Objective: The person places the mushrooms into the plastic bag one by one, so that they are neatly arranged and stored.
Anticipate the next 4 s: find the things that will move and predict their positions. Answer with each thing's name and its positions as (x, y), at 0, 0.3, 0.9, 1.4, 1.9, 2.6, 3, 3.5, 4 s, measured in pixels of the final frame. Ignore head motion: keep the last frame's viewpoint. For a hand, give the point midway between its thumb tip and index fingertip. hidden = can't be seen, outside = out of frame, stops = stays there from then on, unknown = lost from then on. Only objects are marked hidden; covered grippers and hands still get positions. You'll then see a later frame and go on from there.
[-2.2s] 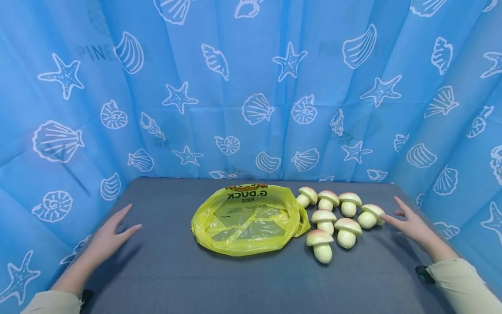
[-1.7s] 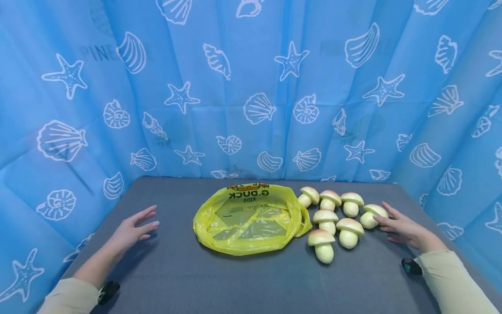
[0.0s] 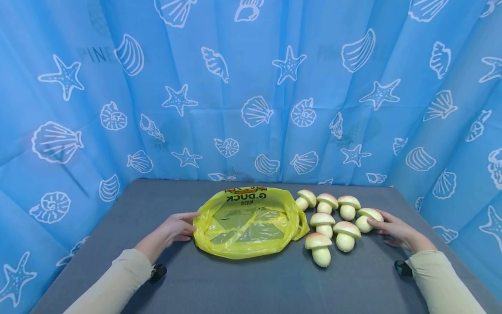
pale toy mushroom: (369, 219) (370, 220) (377, 221) (380, 216) (379, 215) (376, 210) (369, 206) (356, 204) (343, 201)
right hand: (377, 213) (377, 214) (384, 215) (383, 213) (381, 214) (378, 207) (371, 205) (360, 203) (347, 201)

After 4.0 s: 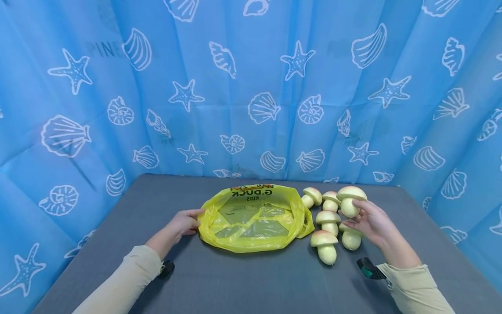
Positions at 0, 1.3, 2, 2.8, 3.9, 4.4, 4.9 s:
pale toy mushroom: (351, 200) (325, 195) (302, 194) (284, 193) (257, 196) (246, 198) (238, 199)
right hand: (355, 199) (330, 195) (308, 195) (289, 195) (262, 198) (253, 201) (245, 202)

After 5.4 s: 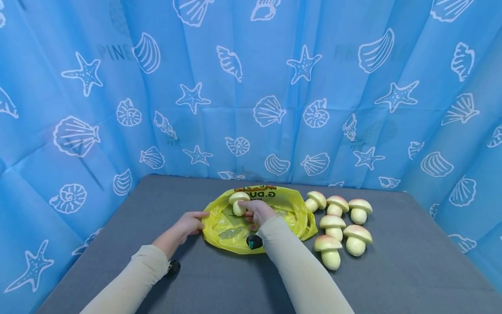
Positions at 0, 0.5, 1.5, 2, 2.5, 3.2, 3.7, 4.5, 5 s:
right hand: (246, 205) (246, 206) (249, 207) (261, 198) (278, 193) (296, 195) (303, 198) (316, 214) (325, 231)

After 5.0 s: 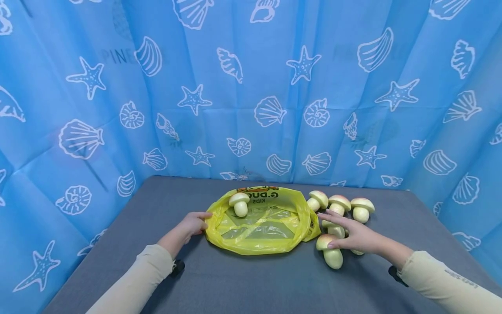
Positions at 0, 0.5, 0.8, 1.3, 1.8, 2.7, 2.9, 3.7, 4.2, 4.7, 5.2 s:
pale toy mushroom with pinkish cap: (331, 249) (331, 249) (331, 249) (331, 249) (330, 246) (334, 216) (336, 212) (332, 204) (329, 202) (320, 202) (312, 199)
right hand: (327, 229) (329, 239) (327, 241) (327, 244) (327, 240) (339, 206) (342, 202) (340, 194) (337, 191) (321, 196) (312, 197)

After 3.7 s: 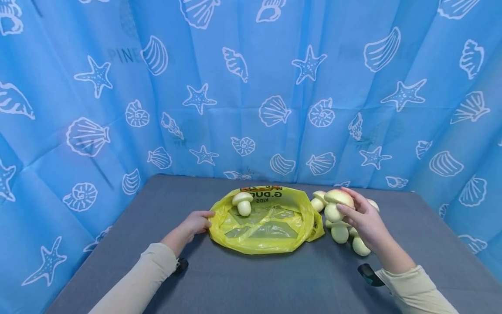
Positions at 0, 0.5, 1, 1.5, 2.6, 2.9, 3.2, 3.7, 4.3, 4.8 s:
pale toy mushroom with pinkish cap: (336, 204) (333, 203) (325, 202) (316, 199) (286, 199) (277, 199) (272, 201) (267, 201) stops
right hand: (344, 194) (341, 192) (326, 196) (317, 197) (287, 200) (279, 201) (274, 203) (270, 203) stops

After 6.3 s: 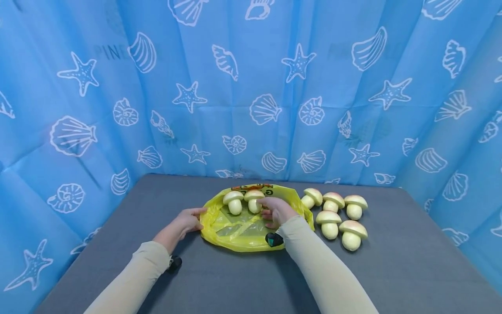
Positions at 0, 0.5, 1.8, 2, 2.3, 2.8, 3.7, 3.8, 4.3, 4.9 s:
right hand: (265, 203) (275, 200) (307, 192) (313, 191) (326, 189) (336, 193) (353, 195) (353, 196) (352, 207) (353, 216)

